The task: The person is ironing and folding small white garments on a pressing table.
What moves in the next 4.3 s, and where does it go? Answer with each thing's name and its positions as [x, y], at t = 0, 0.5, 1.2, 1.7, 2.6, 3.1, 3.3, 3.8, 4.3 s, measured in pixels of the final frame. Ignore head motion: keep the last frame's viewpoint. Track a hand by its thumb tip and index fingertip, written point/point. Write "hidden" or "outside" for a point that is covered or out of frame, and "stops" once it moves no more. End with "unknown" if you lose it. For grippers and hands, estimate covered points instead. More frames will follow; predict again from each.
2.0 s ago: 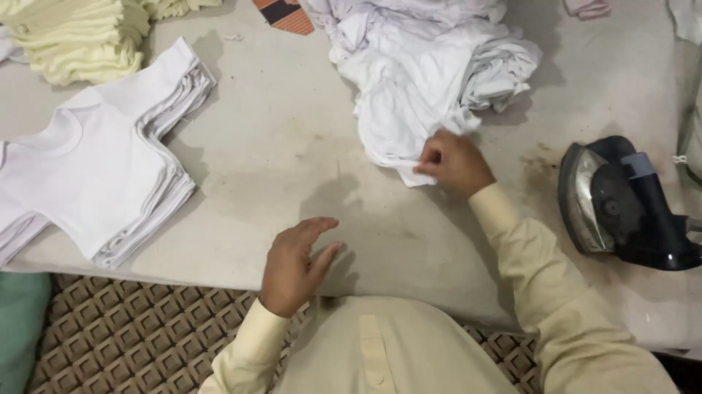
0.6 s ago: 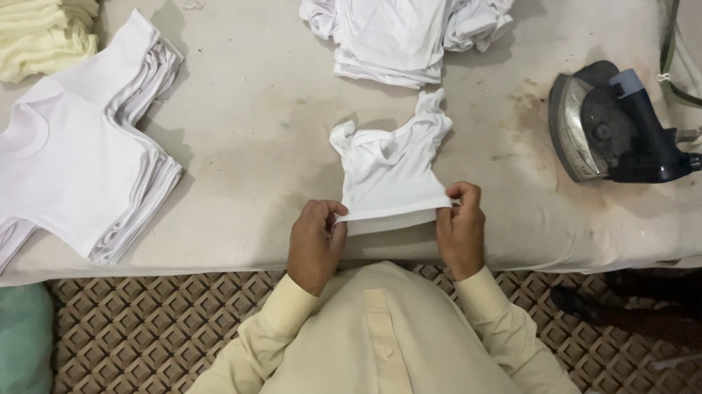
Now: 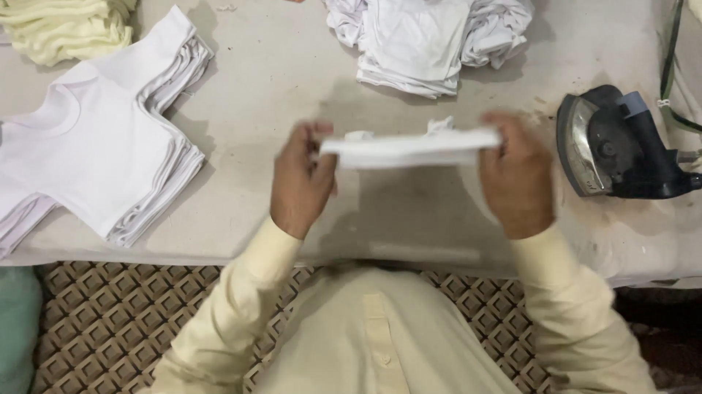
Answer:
white long-sleeved baby shirt: [408, 150] [401, 233] [391, 184] [391, 179] [380, 181] [381, 187] [379, 186] [375, 189] [369, 190]
left hand: [330, 149]/[329, 129] [319, 162]/[337, 160] [345, 257]/[350, 237] [307, 106]/[304, 101] [263, 153]/[253, 148] [271, 169]/[269, 169] [261, 161]/[254, 153] [265, 172]/[238, 162] [266, 185]/[226, 149]
right hand: [493, 137]/[486, 122] [488, 175]/[474, 182] [451, 259]/[442, 235] [449, 109]/[438, 90] [363, 116]/[362, 113] [347, 133]/[339, 124] [353, 130]/[363, 134] [350, 139]/[342, 132] [356, 162]/[353, 152]

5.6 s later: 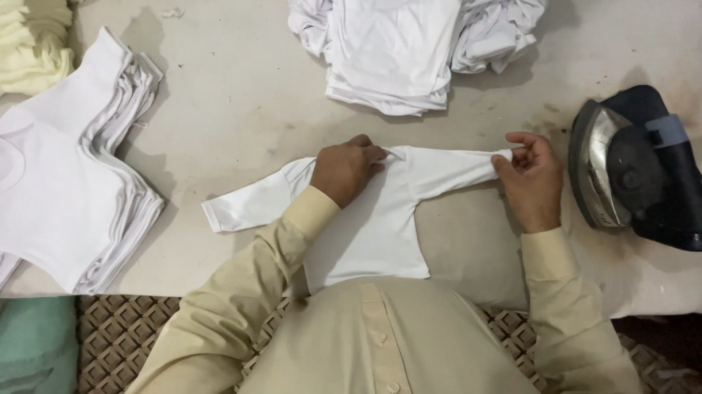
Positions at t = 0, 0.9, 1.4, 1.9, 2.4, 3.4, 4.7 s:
white long-sleeved baby shirt: [367, 217] [376, 212] [376, 211] [357, 209] [357, 209] [345, 221] [349, 216]
black and silver steam iron: [638, 175] [638, 175] [638, 175] [638, 175] [626, 170] [386, 156] [346, 234]
left hand: [377, 167]/[382, 156] [380, 154]/[366, 148] [374, 149]/[373, 143] [426, 191]/[409, 144] [425, 195]/[407, 144] [230, 211]/[223, 213] [203, 226]/[164, 225]
right hand: [498, 159]/[510, 139] [501, 168]/[500, 145] [498, 168]/[497, 148] [417, 185]/[425, 148] [622, 137]/[671, 102] [346, 154]/[341, 126] [282, 255]/[280, 225]

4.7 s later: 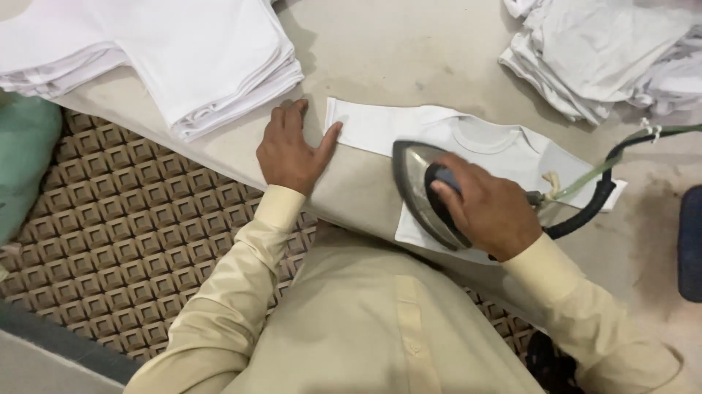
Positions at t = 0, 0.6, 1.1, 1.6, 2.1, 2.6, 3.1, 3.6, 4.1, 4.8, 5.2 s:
white long-sleeved baby shirt: [477, 164] [477, 164] [477, 164] [477, 164] [399, 164] [192, 10] stops
white long-sleeved baby shirt: hidden hidden hidden hidden hidden hidden hidden [595, 38] [587, 121] [442, 151] [437, 168]
black and silver steam iron: [448, 197] [451, 234] [522, 269] [699, 253] stops
left hand: [340, 123]/[302, 103] [341, 125]/[310, 106] [480, 214]/[467, 159] [457, 189]/[456, 139] [217, 87]/[212, 88] outside [74, 36]/[44, 17] [269, 131]/[259, 110] [490, 224]/[493, 246] [404, 198]/[386, 167] [377, 200]/[377, 193]
right hand: [433, 184]/[437, 156] [447, 257]/[436, 231] [553, 260]/[551, 235] outside [519, 171]/[525, 156] outside [351, 138]/[349, 99] [584, 92]/[586, 86] [550, 155]/[541, 163] [469, 206]/[474, 193] [471, 213]/[471, 197]

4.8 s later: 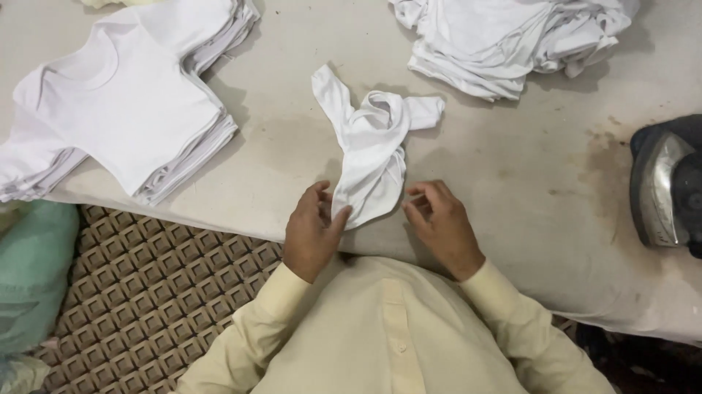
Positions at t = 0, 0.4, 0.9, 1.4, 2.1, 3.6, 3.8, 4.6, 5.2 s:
white long-sleeved baby shirt: [371, 159] [374, 175] [384, 183] [422, 174] [443, 124] [425, 183] stops
left hand: [347, 209]/[326, 185] [325, 217]/[327, 211] [317, 212]/[318, 207] [320, 156]/[332, 160] [360, 189]/[368, 176] [292, 121]/[287, 121] [292, 122]/[285, 121] [294, 124]/[285, 123] [296, 126]/[287, 124]
right hand: [407, 203]/[410, 189] [419, 209]/[414, 194] [456, 206]/[458, 190] [542, 192]/[538, 216] [509, 206]/[503, 191] unknown

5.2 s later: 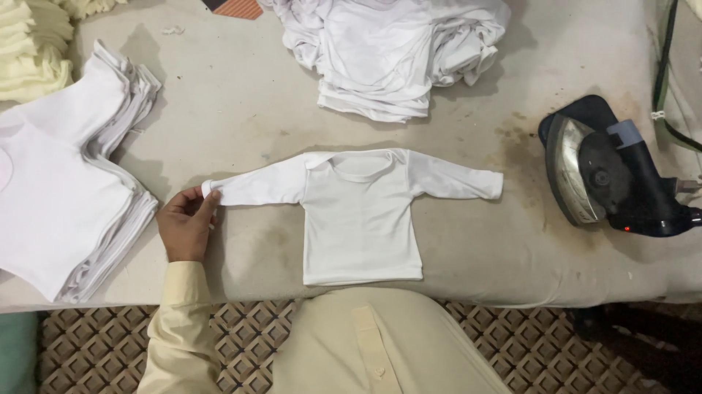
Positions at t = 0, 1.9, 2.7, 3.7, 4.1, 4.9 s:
left hand: [215, 192]/[207, 191] [212, 192]/[207, 190] [219, 190]/[214, 182] [335, 194]/[309, 158] [346, 295]/[348, 258] [371, 159]/[372, 160]
right hand: [673, 240]/[696, 225] [578, 208]/[593, 186] [323, 157]/[327, 154] [306, 292]/[316, 279] [390, 281]/[400, 274] [482, 158]/[490, 147]

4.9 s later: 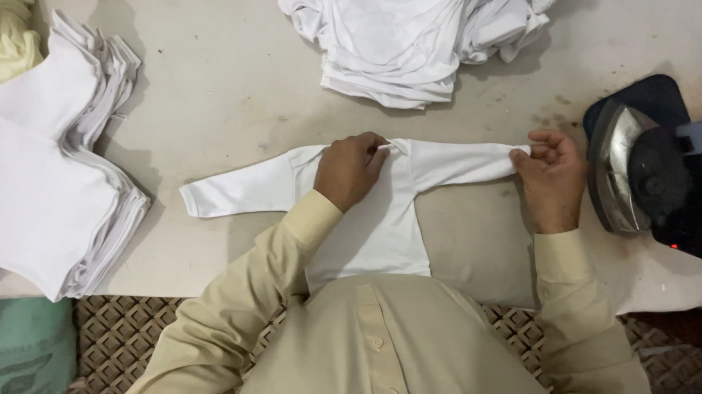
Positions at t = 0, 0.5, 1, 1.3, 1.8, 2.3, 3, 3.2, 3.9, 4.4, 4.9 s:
white long-sleeved baby shirt: [371, 217] [372, 212] [364, 213] [361, 217] [361, 217] [361, 217] [361, 217] [361, 217] [351, 226] [288, 267] [288, 267]
black and silver steam iron: [653, 177] [653, 177] [653, 177] [653, 177] [650, 178] [429, 184] [386, 159] [351, 183] [284, 189] [195, 224] [331, 222]
left hand: [384, 151]/[385, 149] [382, 145]/[379, 142] [421, 180]/[410, 141] [425, 188]/[408, 140] [424, 189]/[406, 138] [329, 176]/[318, 142] [320, 185]/[290, 150] [198, 207]/[160, 198] [198, 219]/[184, 196] [141, 238]/[136, 226] [155, 234]/[151, 222]
right hand: [514, 153]/[526, 139] [522, 159]/[530, 136] [503, 167]/[510, 141] [460, 172]/[494, 137] [661, 149]/[690, 133] [420, 184]/[423, 154] [365, 126]/[381, 100] [326, 189]/[329, 159] [259, 207]/[256, 180] [155, 230]/[167, 203] [302, 205]/[324, 184]

